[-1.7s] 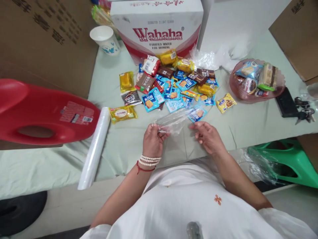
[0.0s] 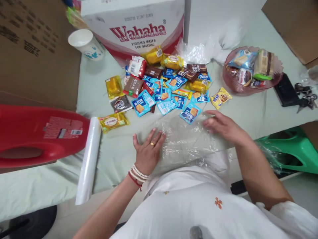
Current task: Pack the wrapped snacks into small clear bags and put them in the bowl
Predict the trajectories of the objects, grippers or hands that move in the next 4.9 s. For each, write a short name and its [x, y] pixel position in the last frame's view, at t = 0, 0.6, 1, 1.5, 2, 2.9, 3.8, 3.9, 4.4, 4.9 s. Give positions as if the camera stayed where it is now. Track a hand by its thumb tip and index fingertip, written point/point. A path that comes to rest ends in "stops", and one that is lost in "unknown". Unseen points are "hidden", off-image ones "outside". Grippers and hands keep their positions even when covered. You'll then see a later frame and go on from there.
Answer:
clear plastic wrap sheet: [186, 141] [184, 135] [181, 138] [181, 138] [181, 138] [181, 138] [177, 143] [177, 144] [175, 131] [176, 131]
brown snack packet with red ends: [133, 86] [133, 86] [131, 89] [169, 71] [113, 102] [171, 130] [177, 130] stops
dark brown and white snack packet: [120, 104] [120, 104] [120, 104] [120, 104] [113, 105] hidden hidden hidden hidden hidden
small yellow snack packet: [220, 98] [213, 99] [216, 98] [220, 97] stops
left hand: [156, 146]/[168, 135] [164, 151]/[159, 133] [163, 151]/[158, 133] [164, 152]/[158, 133] [162, 150]/[157, 133] [162, 149]/[154, 131] [149, 159]/[159, 147] [148, 168]/[163, 153] [148, 133]/[148, 137] [146, 139]/[154, 131]
right hand: [206, 122]/[204, 115] [204, 95]/[203, 94] [134, 85]/[122, 84] [159, 72]/[166, 73] [109, 112]/[118, 104] [177, 139]/[167, 122] [199, 163]/[189, 146] [205, 160]/[196, 153] [198, 125]/[200, 128] [174, 110]/[175, 102]

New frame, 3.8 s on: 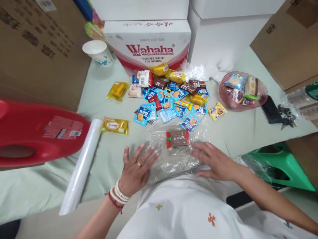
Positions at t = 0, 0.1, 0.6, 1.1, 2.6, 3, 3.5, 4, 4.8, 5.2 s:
clear plastic wrap sheet: [176, 151] [176, 152] [176, 140] [177, 139] [176, 140] [170, 142] [183, 138] [180, 138] [169, 135] [212, 116]
brown snack packet with red ends: [177, 138] [177, 138] [177, 138] [177, 138] [174, 141] [174, 142] [179, 139] [178, 138] [168, 136] [212, 117]
left hand: [147, 166]/[160, 154] [146, 175]/[162, 160] [149, 140]/[148, 143] [149, 145]/[157, 137] [161, 140]/[166, 133] [144, 144]/[144, 136] [174, 140]/[176, 137] [177, 148]/[183, 135] [149, 163]/[157, 158] [133, 174]/[137, 171]
right hand: [197, 172]/[188, 155] [203, 170]/[194, 162] [198, 134]/[199, 138] [175, 120]/[177, 112] [177, 146]/[168, 145] [179, 149]/[171, 144] [180, 149]/[172, 148] [198, 136]/[197, 135] [162, 148]/[168, 136] [223, 118]/[220, 110]

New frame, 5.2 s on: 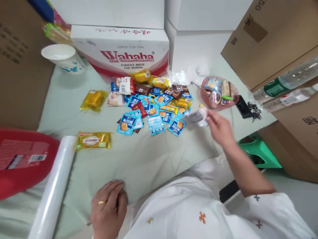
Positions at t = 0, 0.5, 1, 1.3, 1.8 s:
clear plastic wrap sheet: [197, 118] [215, 86] stops
brown snack packet with red ends: [197, 118] [215, 86] stops
crumpled clear plastic wrap sheet: [179, 77] [179, 77] [171, 75] [156, 73] [167, 137]
left hand: [122, 191]/[127, 186] [121, 189]/[126, 184] [122, 188]/[126, 184] [124, 186]/[127, 184] [162, 134]/[160, 136]
right hand: [207, 118]/[203, 111] [223, 79]/[224, 85] [167, 70]/[174, 68] [162, 78]/[160, 79] [178, 144]/[168, 146]

